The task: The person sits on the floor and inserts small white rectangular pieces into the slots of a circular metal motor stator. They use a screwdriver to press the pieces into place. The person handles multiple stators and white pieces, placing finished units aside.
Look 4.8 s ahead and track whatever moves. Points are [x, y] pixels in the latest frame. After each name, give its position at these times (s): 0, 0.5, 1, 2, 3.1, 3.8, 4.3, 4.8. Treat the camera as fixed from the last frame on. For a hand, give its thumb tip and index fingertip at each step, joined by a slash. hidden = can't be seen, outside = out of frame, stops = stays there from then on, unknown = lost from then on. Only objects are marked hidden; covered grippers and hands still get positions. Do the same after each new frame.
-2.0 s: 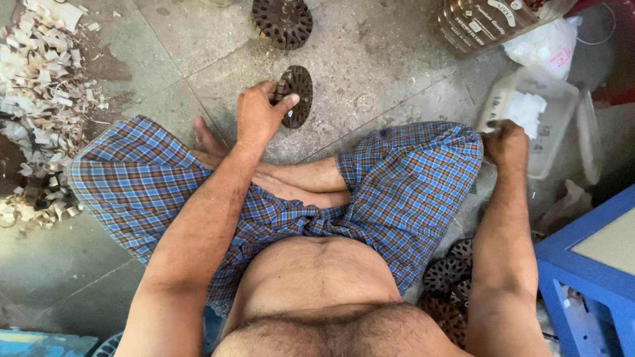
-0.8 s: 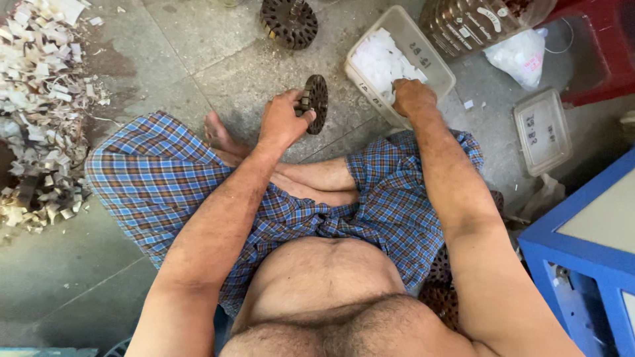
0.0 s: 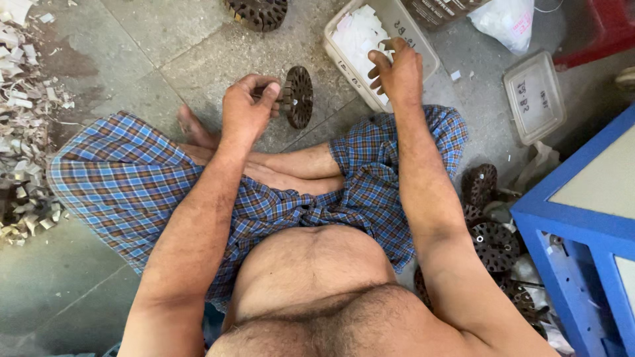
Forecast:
small white insulation piece: [383, 53] [343, 78] [302, 107] [288, 101] [287, 104] [292, 108] hidden hidden
small white insulation piece: hidden hidden hidden hidden hidden [375, 62] [296, 106] [287, 108]
left hand: [276, 87]/[278, 83] [296, 99]/[298, 92] [297, 108]/[294, 103] [289, 116]/[275, 94] [288, 120]/[278, 100] [291, 116]/[275, 102] [293, 108]/[291, 99] [287, 102]/[282, 99]
right hand: [376, 55]/[381, 49] [351, 74]/[345, 52] [308, 103]/[308, 87] [294, 98]/[296, 89] [315, 78]/[318, 73] [372, 60]/[375, 52] [301, 106]/[301, 101] [293, 121]/[292, 99]

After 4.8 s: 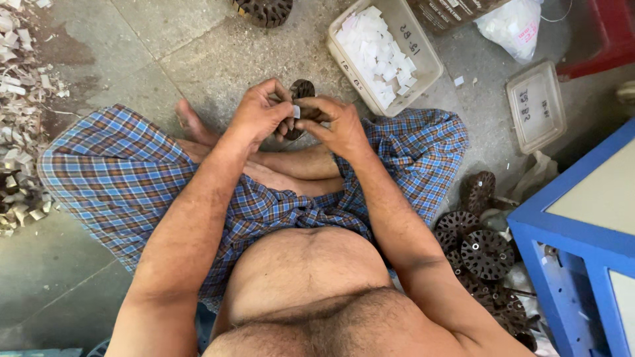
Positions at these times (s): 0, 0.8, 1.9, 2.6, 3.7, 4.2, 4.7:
small white insulation piece: hidden hidden hidden hidden [389, 67] [306, 107] [302, 120]
left hand: [296, 105]/[291, 101] [290, 120]/[284, 98] [291, 115]/[286, 103] [291, 115]/[285, 102] [296, 105]/[291, 94] [297, 103]/[301, 97] [299, 118]/[296, 114]
right hand: [301, 124]/[301, 102] [301, 112]/[301, 101] [300, 105]/[303, 98] [313, 113]/[310, 97] [385, 67]/[394, 53] [306, 116]/[308, 99] [306, 118]/[309, 115]

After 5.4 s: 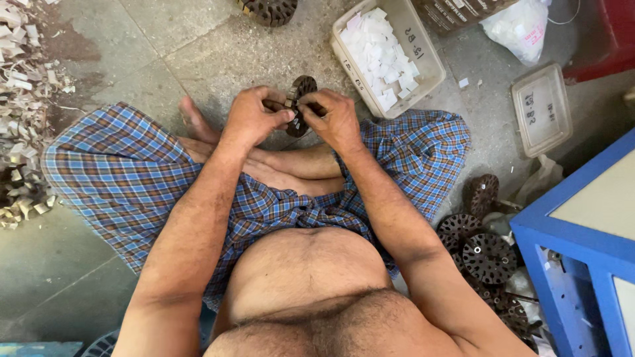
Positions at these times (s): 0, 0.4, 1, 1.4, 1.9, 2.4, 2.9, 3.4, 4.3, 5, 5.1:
small white insulation piece: hidden hidden hidden hidden hidden [311, 102] [310, 104] [294, 101] [267, 98] [299, 105] [299, 103]
left hand: [290, 115]/[282, 102] [294, 115]/[283, 100] [292, 113]/[283, 100] [297, 109]/[286, 90] [293, 101]/[287, 89] [305, 102]/[312, 103] [306, 114]/[303, 111] [263, 84]/[263, 82] [260, 103]/[256, 98] [298, 110]/[294, 102] [295, 112]/[291, 103]
right hand: [302, 109]/[303, 99] [304, 113]/[308, 92] [302, 107]/[302, 99] [366, 73]/[376, 56] [381, 72]/[382, 67] [320, 99]/[320, 88] [318, 106]/[318, 103] [318, 99]/[322, 88] [297, 100]/[304, 88] [306, 106]/[307, 89] [305, 106]/[306, 95]

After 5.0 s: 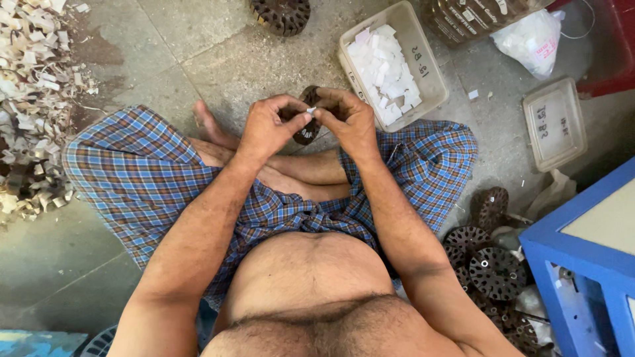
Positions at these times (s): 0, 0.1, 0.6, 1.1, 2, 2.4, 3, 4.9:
round slotted metal stator: [309, 116] [308, 114] [301, 114] [306, 111] [307, 110] [307, 110] [307, 108] [323, 89]
left hand: [310, 116]/[306, 108] [306, 117]/[303, 109] [303, 110]/[295, 109] [296, 135]/[292, 113] [298, 129]/[296, 111] [299, 128]/[294, 110] [300, 115]/[294, 94] [316, 92]/[305, 75]
right hand: [318, 112]/[319, 96] [316, 112]/[318, 102] [304, 125]/[304, 105] [308, 118]/[311, 107] [309, 114]/[311, 107] [313, 108]/[314, 99] [364, 94]/[370, 93] unknown

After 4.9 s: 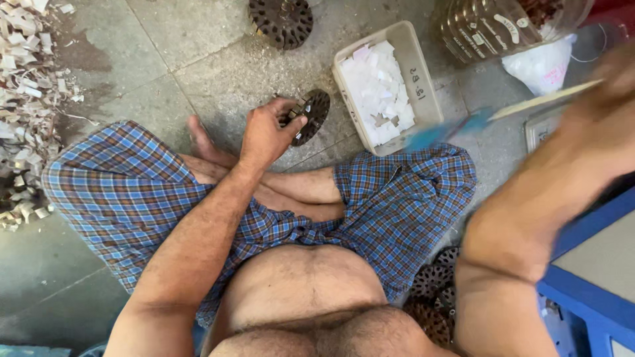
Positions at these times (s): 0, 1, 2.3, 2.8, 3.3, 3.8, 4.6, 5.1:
round slotted metal stator: [311, 117] [303, 119] [305, 118] [302, 119] [294, 119] [271, 101] [288, 110] [289, 117]
blue-handled screwdriver: hidden [318, 193] [350, 144] [346, 159] [356, 169] [373, 156] [443, 147] [443, 147]
left hand: [303, 120]/[293, 103] [295, 121]/[289, 109] [296, 122]/[285, 101] [297, 120]/[288, 101] [275, 105]/[271, 92] [237, 91]/[244, 86] [278, 103]/[274, 98] [269, 100]/[268, 107]

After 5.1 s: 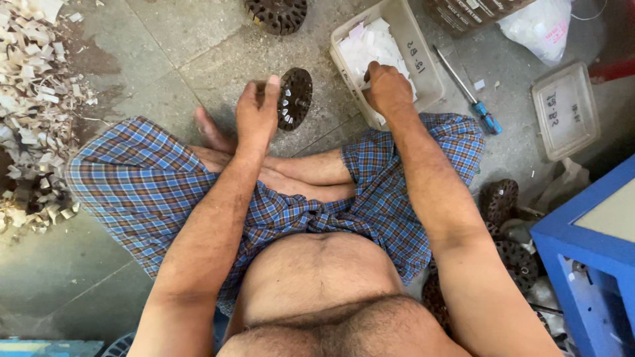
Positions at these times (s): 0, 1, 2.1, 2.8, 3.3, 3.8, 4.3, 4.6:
small white insulation piece: hidden [301, 100] [284, 104] [289, 101] [285, 109] [288, 105] [283, 122] [292, 116]
left hand: [273, 83]/[272, 91] [296, 104]/[292, 94] [279, 119]/[272, 100] [285, 118]/[275, 98] [285, 120]/[276, 99] [286, 117]/[275, 101] [284, 113]/[275, 102] [291, 104]/[286, 97]
right hand: [363, 91]/[372, 76] [307, 107]/[307, 99] [290, 106]/[292, 96] [290, 110]/[293, 90] [291, 106]/[293, 98] [294, 113]/[291, 102] [356, 85]/[358, 74] [365, 99]/[370, 92]

